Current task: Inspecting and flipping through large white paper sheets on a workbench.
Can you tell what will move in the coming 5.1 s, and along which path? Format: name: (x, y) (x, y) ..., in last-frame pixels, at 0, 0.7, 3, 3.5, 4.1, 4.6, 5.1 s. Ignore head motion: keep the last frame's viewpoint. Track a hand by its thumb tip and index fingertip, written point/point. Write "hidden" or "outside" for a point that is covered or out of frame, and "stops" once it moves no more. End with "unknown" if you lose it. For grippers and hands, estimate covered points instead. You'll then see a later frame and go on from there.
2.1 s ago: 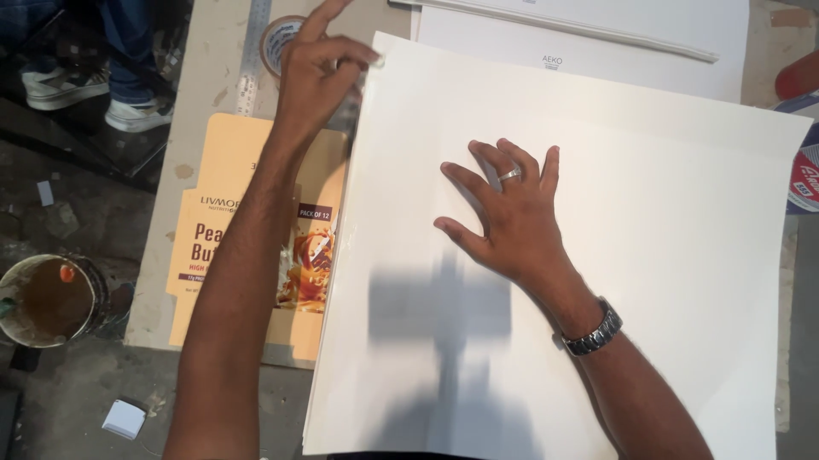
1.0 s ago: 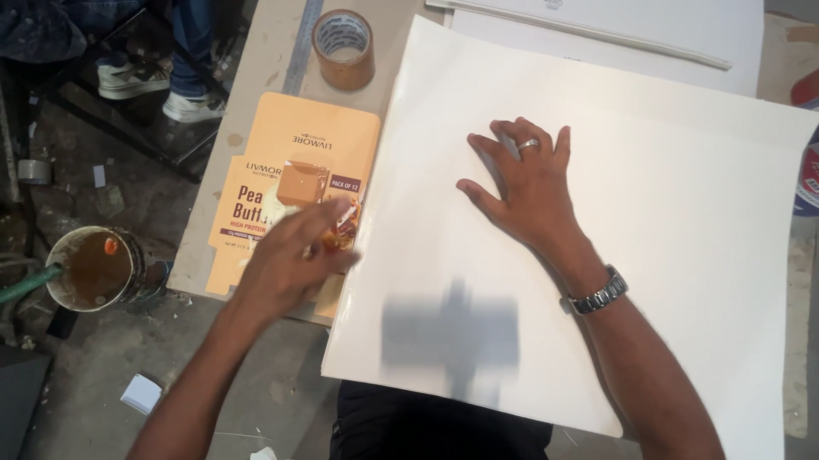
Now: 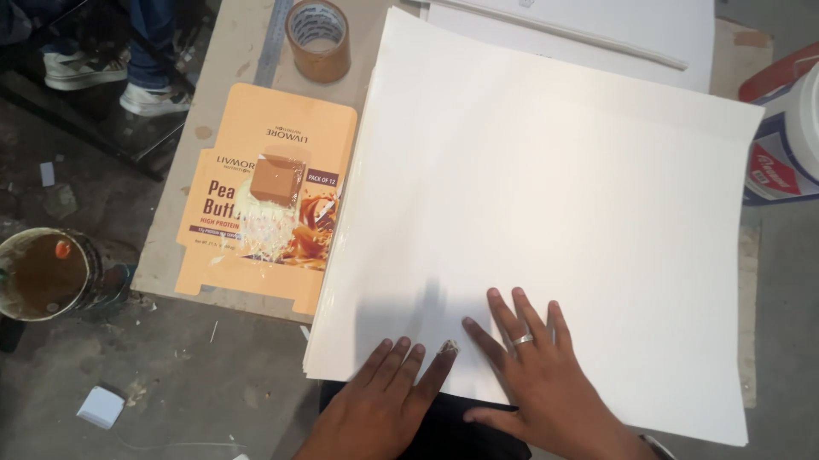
large white paper sheet: (544, 230) (682, 69) outside hidden hidden hidden hidden
left hand: (422, 399)/(442, 349) (467, 343)/(459, 278) unknown
right hand: (464, 416)/(469, 318) (552, 77)/(547, 63) (488, 40)/(503, 17) (459, 159)/(475, 112) (458, 164)/(480, 117) stops

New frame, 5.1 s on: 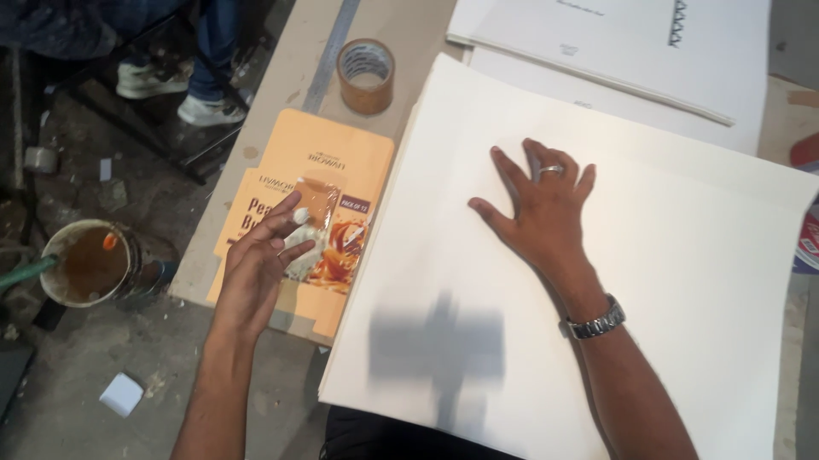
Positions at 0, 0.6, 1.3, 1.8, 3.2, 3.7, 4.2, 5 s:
left hand: (279, 246)/(297, 219) (421, 87)/(426, 64) (420, 81)/(427, 70) (421, 73)/(429, 67) (388, 179)/(405, 168) (344, 300)/(366, 291) (309, 410)/(326, 409) (364, 223)/(386, 198)

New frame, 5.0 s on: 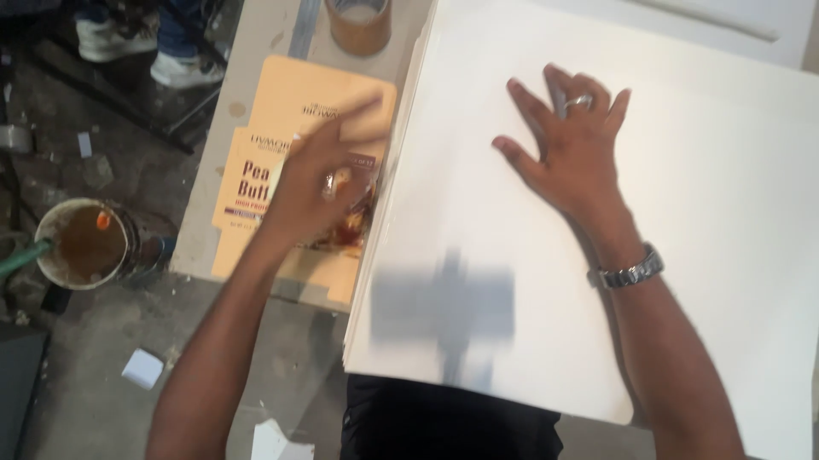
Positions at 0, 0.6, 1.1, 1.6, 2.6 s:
left hand: (364, 180)/(385, 150) (407, 15)/outside (406, 18)/outside (381, 251)/(387, 244) (327, 397)/(339, 407)
right hand: (496, 144)/(514, 89) (489, 154)/(506, 98) (490, 153)/(506, 99) (493, 155)/(510, 96) (487, 307)/(501, 224)

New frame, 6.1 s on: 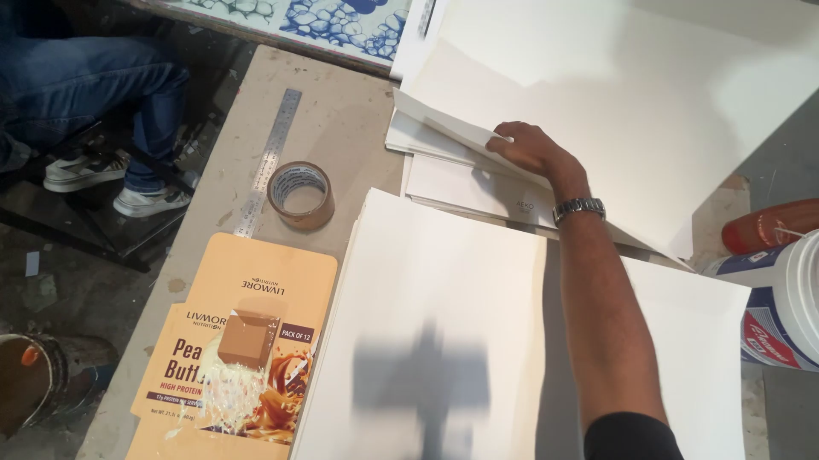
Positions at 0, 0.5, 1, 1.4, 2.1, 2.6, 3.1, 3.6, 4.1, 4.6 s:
large white paper sheet: (601, 115) (578, 124) (565, 128) (579, 117) (579, 111) (597, 36) hidden hidden hidden hidden
right hand: (489, 149)/(498, 136) (476, 175)/(480, 162) (472, 190)/(472, 168) (464, 188)/(472, 176) (466, 187)/(474, 174) (492, 158)/(493, 133) (462, 334)/(464, 310) (487, 285)/(507, 248) (503, 252)/(531, 222) (421, 360)/(425, 322)

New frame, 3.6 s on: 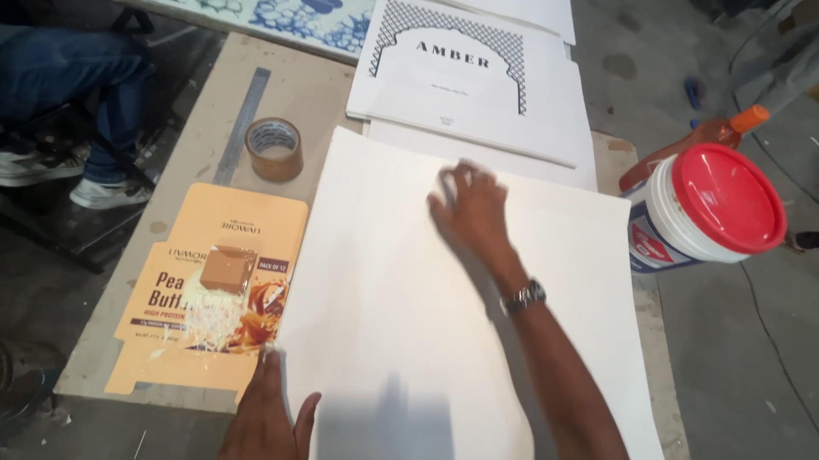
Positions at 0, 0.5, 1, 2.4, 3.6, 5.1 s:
left hand: (316, 401)/(268, 356) (308, 401)/(260, 358) (311, 392)/(268, 341) (250, 323)/(232, 308) (340, 148)/(345, 131) (333, 147)/(345, 135)
right hand: (432, 202)/(445, 176) (443, 182)/(462, 162) (384, 252)/(386, 225) (369, 279)/(374, 241) (367, 284)/(378, 243) (364, 293)/(380, 240)

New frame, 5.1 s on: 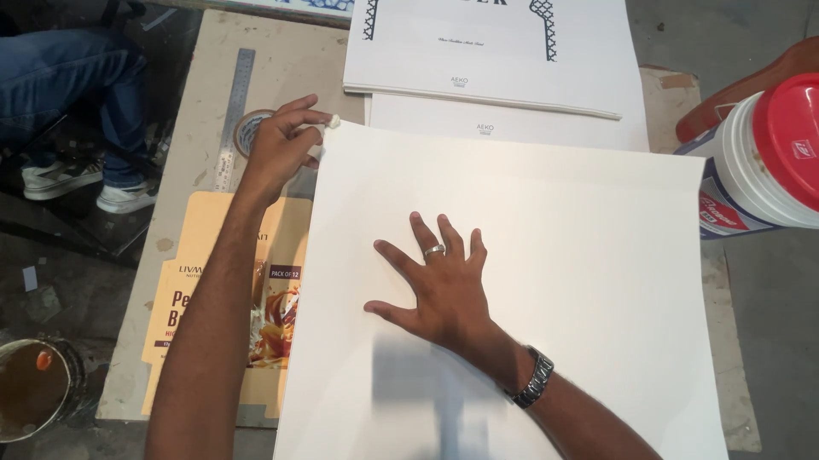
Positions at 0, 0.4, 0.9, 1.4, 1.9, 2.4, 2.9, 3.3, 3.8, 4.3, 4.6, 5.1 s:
left hand: (317, 137)/(330, 119) (315, 159)/(326, 148) (291, 301)/(309, 288) outside (251, 452)/(273, 453) outside/(279, 426) outside outside/(277, 452) (290, 223)/(315, 200) (302, 148)/(332, 125) (302, 136)/(330, 116) (304, 189)/(329, 184)
right hand: (369, 309)/(381, 244) (375, 296)/(383, 241) (385, 281)/(390, 234) (399, 277)/(413, 230) (400, 276)/(415, 229) (403, 272)/(414, 229) (404, 272)/(416, 229) (401, 269)/(414, 226) (401, 270)/(407, 229) (392, 284)/(404, 236) stops

